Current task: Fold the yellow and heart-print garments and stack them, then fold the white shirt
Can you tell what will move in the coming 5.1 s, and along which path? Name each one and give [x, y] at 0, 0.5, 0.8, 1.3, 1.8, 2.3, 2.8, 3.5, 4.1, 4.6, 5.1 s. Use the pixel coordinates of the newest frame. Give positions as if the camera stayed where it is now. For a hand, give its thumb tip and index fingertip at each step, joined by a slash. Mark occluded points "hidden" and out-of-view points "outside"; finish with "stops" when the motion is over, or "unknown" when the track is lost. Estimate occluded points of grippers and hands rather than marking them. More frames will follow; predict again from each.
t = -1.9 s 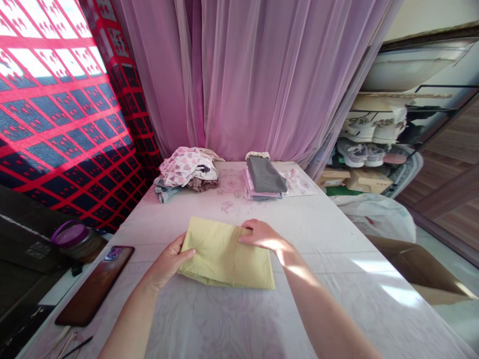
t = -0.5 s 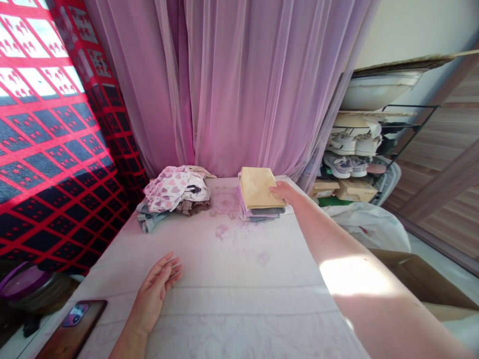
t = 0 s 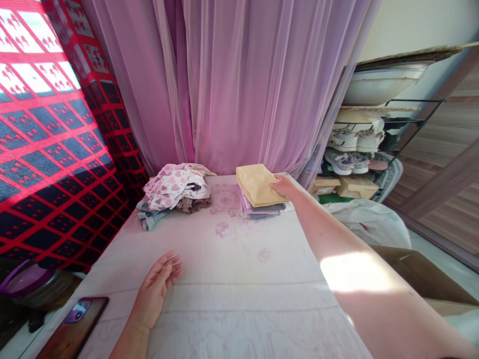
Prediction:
heart-print shorts: [171, 184] [171, 184] [171, 184] [171, 184] [171, 184] [173, 186] [184, 210] [203, 255] [205, 265] [198, 255] [196, 219]
left hand: [171, 264]/[173, 254] [172, 263]/[172, 254] [166, 262]/[168, 253] [159, 263]/[161, 252] [157, 243]/[160, 237] [168, 206]/[158, 199] unknown
right hand: [269, 184]/[271, 178] [246, 195]/[247, 192] [246, 212]/[242, 206] [245, 261]/[237, 254] [251, 263]/[243, 260] [251, 263]/[242, 263] [250, 263]/[242, 262] [244, 272]/[241, 260] [248, 285]/[237, 273] [245, 274]/[228, 265] [257, 204]/[241, 201]

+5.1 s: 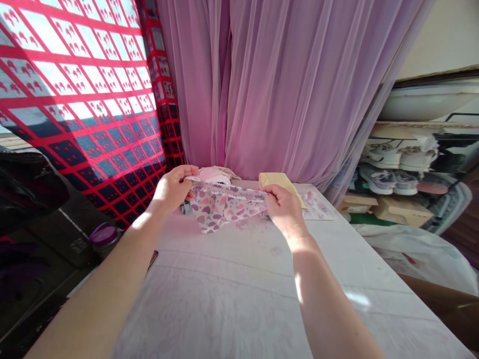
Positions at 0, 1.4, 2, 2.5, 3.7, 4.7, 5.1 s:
heart-print shorts: [225, 204] [239, 257] [234, 259] [226, 261] [232, 261] [235, 258] [230, 257]
left hand: [192, 181]/[197, 170] [215, 246]/[213, 246] [181, 241]/[182, 246] [173, 252]/[177, 249] [227, 213]/[224, 210] [237, 206]/[236, 207] [223, 214]/[219, 215]
right hand: [272, 196]/[261, 193] [283, 252]/[279, 248] [277, 256]/[273, 252] [277, 258]/[273, 251] [276, 256]/[276, 248] [278, 256]/[278, 246] [275, 255]/[280, 247]

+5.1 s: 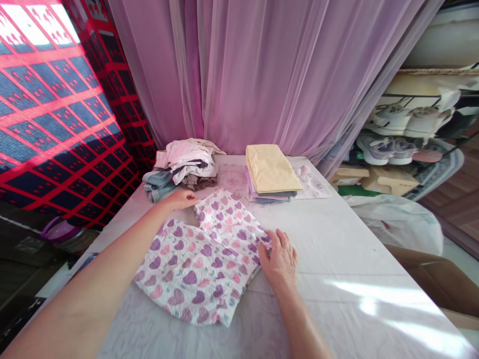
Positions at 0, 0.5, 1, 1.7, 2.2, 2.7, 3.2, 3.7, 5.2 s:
heart-print shorts: [209, 255] [208, 256] [208, 255] [203, 257] [224, 227] [231, 230] [225, 253] [227, 255] [228, 251]
left hand: [201, 201]/[197, 202] [195, 205]/[190, 209] [188, 209]/[186, 206] [158, 250]/[147, 249] [186, 192]/[189, 193] [207, 208]/[203, 206] [185, 252]/[182, 251] [195, 236]/[195, 229] [196, 233]/[193, 230]
right hand: [262, 245]/[268, 234] [262, 245]/[267, 234] [264, 243]/[267, 232] [223, 320]/[215, 304] [266, 239]/[261, 237] [261, 246]/[269, 229] [272, 228]/[269, 217] [272, 245]/[278, 233] [276, 249]/[282, 232]

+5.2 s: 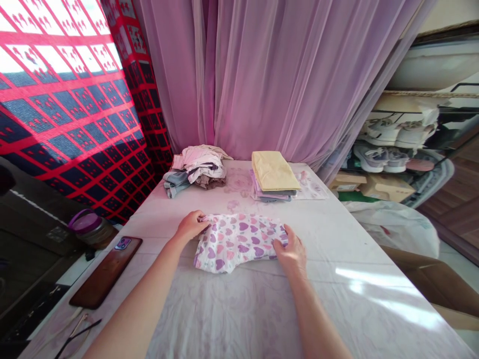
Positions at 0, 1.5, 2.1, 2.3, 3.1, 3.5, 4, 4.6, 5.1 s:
heart-print shorts: [236, 239] [251, 232] [249, 233] [249, 234] [249, 233] [250, 233] [241, 241] [244, 243] [250, 237]
left hand: [209, 223]/[206, 221] [234, 243]/[235, 242] [227, 235]/[226, 239] [225, 232]/[224, 236] [232, 236]/[227, 241] [233, 241]/[230, 245] [219, 244]/[217, 242] [210, 252]/[224, 257] [240, 266]/[233, 263]
right hand: [277, 239]/[283, 226] [240, 243]/[236, 244] [235, 247]/[231, 244] [235, 249]/[229, 245] [236, 248]/[231, 243] [238, 246]/[232, 235] [256, 233]/[252, 230] [266, 227]/[264, 226] [265, 228]/[265, 226]

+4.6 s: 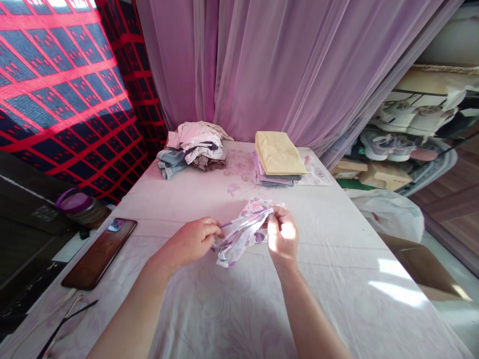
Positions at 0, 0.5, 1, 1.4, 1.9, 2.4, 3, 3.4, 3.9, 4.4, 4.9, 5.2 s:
heart-print shorts: [246, 228] [252, 222] [239, 203] [221, 140] [230, 221] [234, 232] [234, 233] [234, 232] [233, 230] [238, 232] [238, 233] [241, 228]
left hand: [210, 237]/[225, 242] [241, 250]/[234, 248] [199, 186]/[196, 192] [189, 137]/[188, 125] [240, 262]/[249, 261] [209, 192]/[213, 190] [213, 196]/[213, 196] [216, 197]/[206, 195] [214, 188]/[205, 186] [227, 200]/[229, 198] [240, 223]/[239, 204] [238, 221]/[239, 205]
right hand: [270, 213]/[267, 211] [269, 214]/[269, 211] [263, 174]/[266, 177] [264, 125]/[265, 130] [271, 218]/[269, 221] [273, 230]/[266, 221] [272, 231]/[264, 228] [274, 232]/[266, 230] [274, 231]/[267, 227] [274, 231]/[266, 227] [271, 230]/[263, 228] [250, 263]/[248, 254]

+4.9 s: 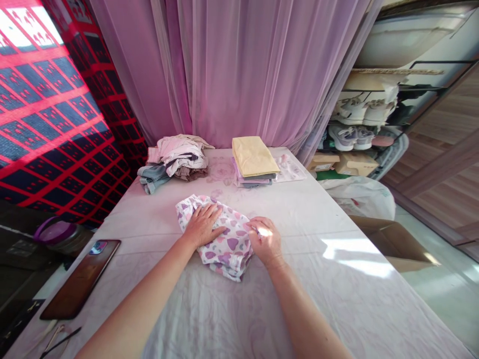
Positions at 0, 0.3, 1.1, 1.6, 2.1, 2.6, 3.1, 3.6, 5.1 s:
heart-print shorts: [223, 237] [224, 232] [221, 231] [221, 231] [221, 229] [220, 229] [220, 228] [221, 229] [219, 233]
left hand: [225, 228]/[223, 209] [222, 226]/[223, 211] [225, 249]/[231, 247] [230, 254]/[232, 242] [230, 254]/[232, 241] [232, 256]/[232, 241] [233, 261]/[234, 241] [235, 271]/[234, 242] [237, 289]/[238, 275]
right hand: [251, 230]/[244, 229] [232, 264]/[231, 256] [236, 274]/[243, 285] [247, 269]/[244, 278] [240, 282]/[238, 279] [234, 282]/[235, 289] [238, 287]/[235, 291] [256, 263]/[250, 264] [263, 229]/[260, 230]

